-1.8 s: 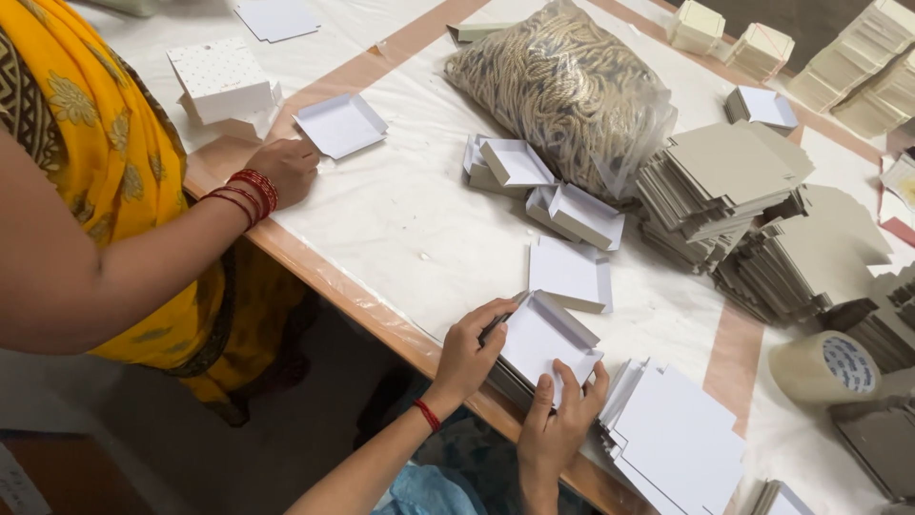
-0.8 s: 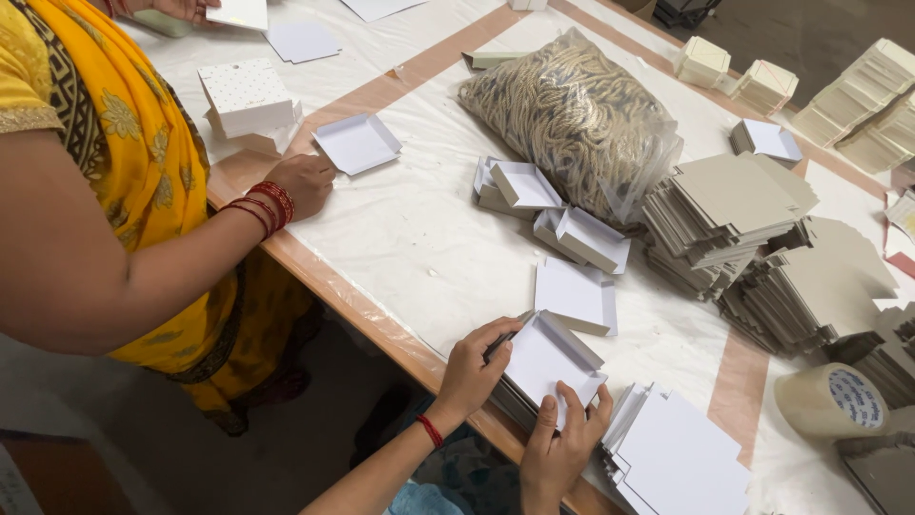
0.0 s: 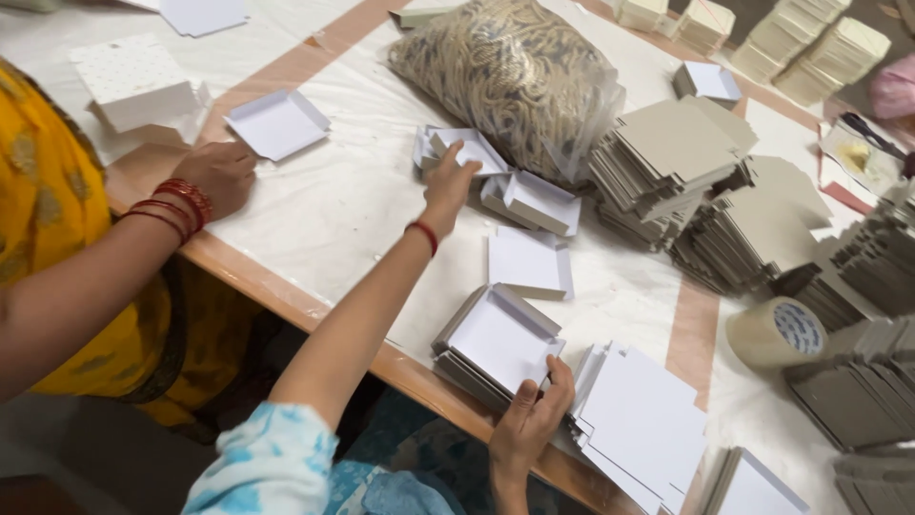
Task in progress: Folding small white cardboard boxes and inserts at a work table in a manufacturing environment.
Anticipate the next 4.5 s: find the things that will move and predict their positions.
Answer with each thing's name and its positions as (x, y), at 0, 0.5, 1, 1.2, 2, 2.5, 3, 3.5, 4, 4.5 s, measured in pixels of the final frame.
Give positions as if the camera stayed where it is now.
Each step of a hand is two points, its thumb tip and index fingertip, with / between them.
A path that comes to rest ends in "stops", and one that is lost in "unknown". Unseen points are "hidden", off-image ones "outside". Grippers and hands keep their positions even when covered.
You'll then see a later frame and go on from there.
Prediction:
folded white cardboard tray: (469, 152) (482, 157) (535, 318) (551, 341) (518, 351) (512, 338) (506, 334) (527, 336) (555, 345) (559, 354)
stack of nested cardboard trays: (497, 351) (501, 347) (509, 370) stops
left hand: (477, 166)/(464, 144) (456, 190)/(469, 166) (476, 330)/(501, 301) (496, 347)/(524, 323) (473, 330)/(494, 304) (475, 316)/(486, 297) (465, 325)/(479, 301) (470, 335)/(482, 327) (505, 311)/(520, 285) (531, 302)/(540, 299)
right hand: (532, 382)/(549, 360) (535, 377)/(543, 358) (522, 398)/(561, 363) (569, 353)/(620, 334) (548, 369)/(585, 332) (542, 381)/(576, 332) (490, 378)/(534, 346) (488, 388)/(507, 383) (479, 393)/(496, 380) (574, 379)/(578, 364)

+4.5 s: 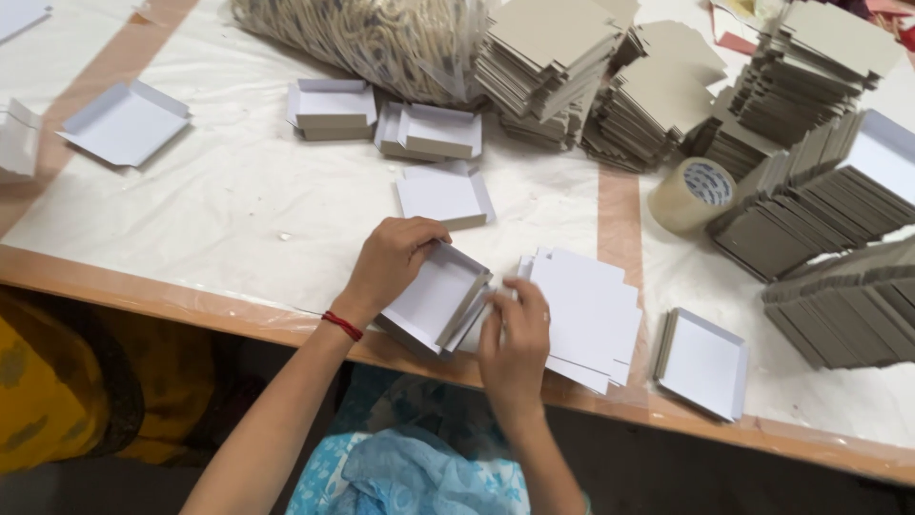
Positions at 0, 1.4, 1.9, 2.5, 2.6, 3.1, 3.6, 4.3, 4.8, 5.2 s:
folded white cardboard tray: (436, 295) (388, 329) (388, 329) (388, 329) (388, 329) hidden hidden hidden hidden hidden
folded white cardboard tray: (445, 196) (448, 199) (437, 246) (437, 242) (426, 246) (427, 288) (432, 289) stops
folded white cardboard tray: (440, 130) (440, 130) (440, 130) (440, 130) (440, 130) (440, 130) (440, 130) (440, 130) (437, 133) (459, 145)
left hand: (434, 245)/(443, 240) (439, 224)/(442, 219) (397, 260)/(395, 270) (400, 275)/(377, 241) (406, 282)/(353, 229) (375, 286)/(369, 261) (393, 292)/(399, 273) (375, 270)/(384, 260) (426, 160)/(424, 150) (436, 177)/(439, 178)
right hand: (493, 309)/(493, 293) (501, 267)/(501, 260) (512, 242)/(525, 212) (486, 244)/(483, 227) (477, 245)/(474, 230) (485, 285)/(475, 268) (483, 288)/(478, 273) (477, 277)/(491, 259) (501, 271)/(520, 249) (521, 255)/(539, 232)

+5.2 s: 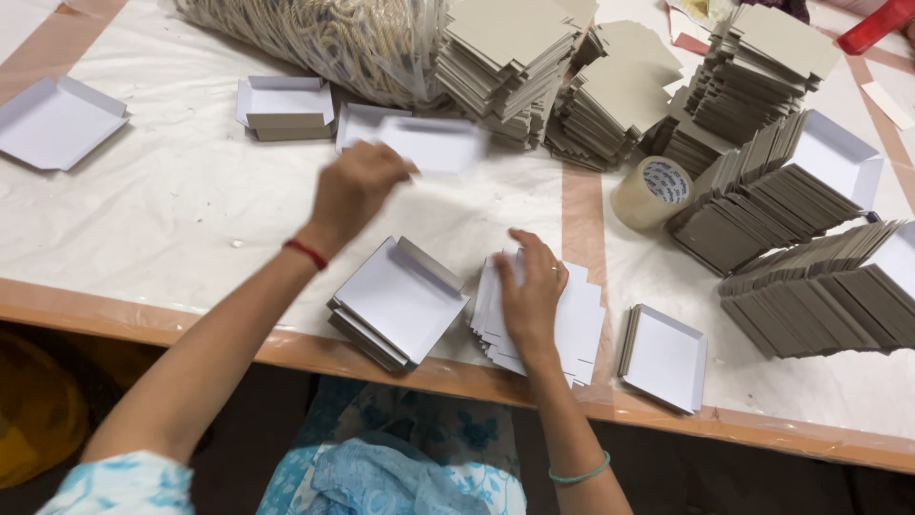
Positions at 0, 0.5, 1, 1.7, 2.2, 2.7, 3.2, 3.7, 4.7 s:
folded white cardboard tray: (429, 146) (517, 244) (400, 311) (403, 298) (402, 309) (404, 308) (403, 310) (410, 314) (408, 316)
left hand: (406, 179)/(409, 180) (389, 257)/(388, 233) (349, 269)/(377, 250) (348, 280)/(354, 259) (370, 301)/(370, 269) (363, 295)/(367, 272) (363, 297)/(368, 271) (368, 297)/(373, 274) (333, 249)/(344, 235)
right hand: (494, 259)/(512, 236) (550, 258)/(571, 233) (455, 288)/(462, 282) (444, 280)/(457, 295) (447, 291)/(460, 291) (454, 291)/(458, 298) (447, 295)/(457, 292) (454, 297)/(466, 290) (459, 295)/(476, 282)

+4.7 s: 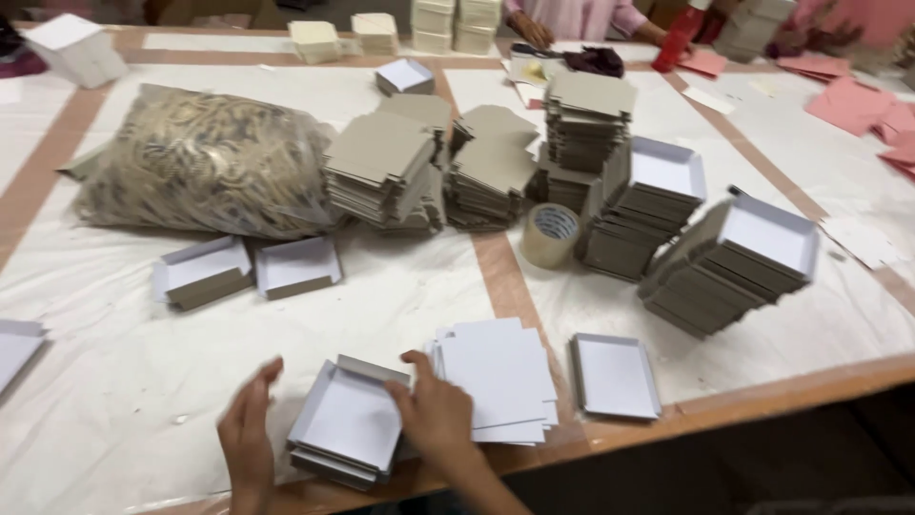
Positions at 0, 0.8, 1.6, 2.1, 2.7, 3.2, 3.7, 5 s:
folded white cardboard tray: (299, 267) (315, 295) (355, 403) (346, 413) (350, 416) (351, 422) (359, 417) (360, 437)
left hand: (265, 380)/(274, 362) (320, 324)/(321, 323) (292, 410)/(311, 393) (299, 409)/(308, 391) (301, 414)/(306, 392) (301, 419)/(304, 396) (326, 428)/(301, 376) (370, 390)/(362, 376)
right hand: (395, 377)/(409, 359) (414, 347)/(427, 332) (395, 394)/(406, 374) (395, 391)/(399, 379) (366, 368)/(377, 351) (377, 383)/(366, 363) (368, 378)/(358, 361) (368, 365)/(366, 364)

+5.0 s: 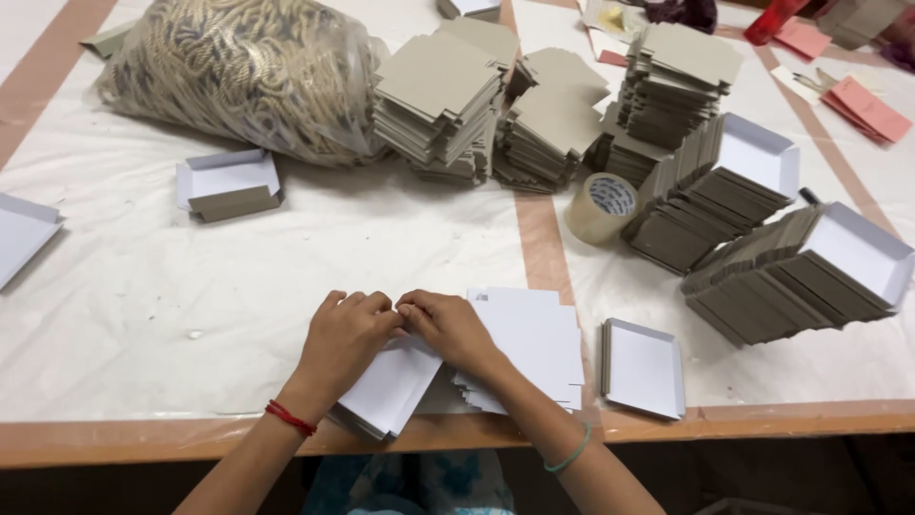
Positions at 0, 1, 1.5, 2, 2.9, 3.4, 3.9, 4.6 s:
small bunch of folded cardboard trays: (229, 185) hidden hidden (234, 216) (322, 199) (391, 269) (403, 267) (366, 360)
right hand: (402, 308)/(398, 306) (394, 312)/(396, 310) (394, 312)/(397, 313) (390, 311)/(393, 310) (419, 259)/(401, 254) (423, 271)/(441, 226) (440, 263)/(472, 199) (423, 348)/(418, 320)

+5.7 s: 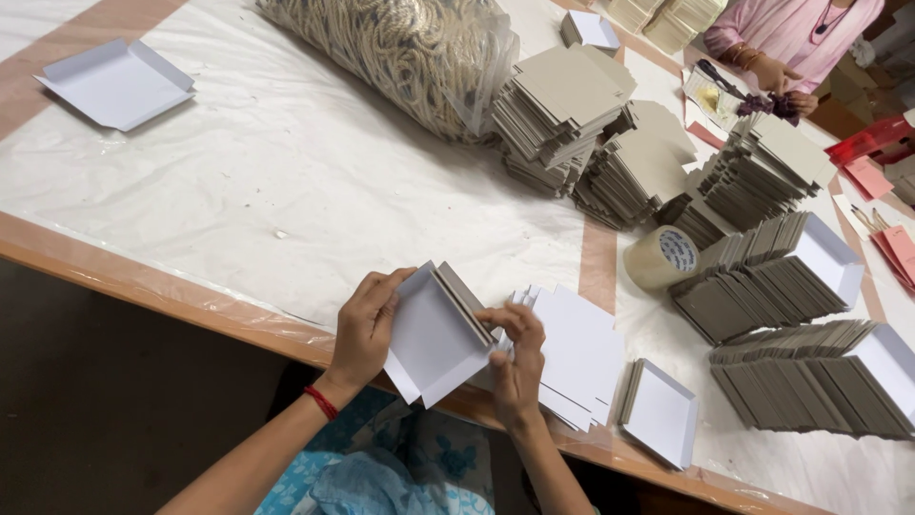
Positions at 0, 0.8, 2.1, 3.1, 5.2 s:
small bunch of folded cardboard trays: (436, 333) (445, 329) (459, 272) stops
stack of nested cardboard trays: (433, 353) (442, 344) (455, 282) stops
flat white die-cut cardboard blank: (572, 351) (572, 351) (572, 351) (572, 351) (509, 438)
left hand: (398, 291)/(414, 268) (406, 300)/(428, 270) (439, 276)/(417, 231) (558, 438)/(535, 370) unknown
right hand: (495, 357)/(481, 324) (478, 332)/(499, 311) (496, 344)/(542, 309) (590, 387)/(649, 385) (563, 432)/(561, 405)

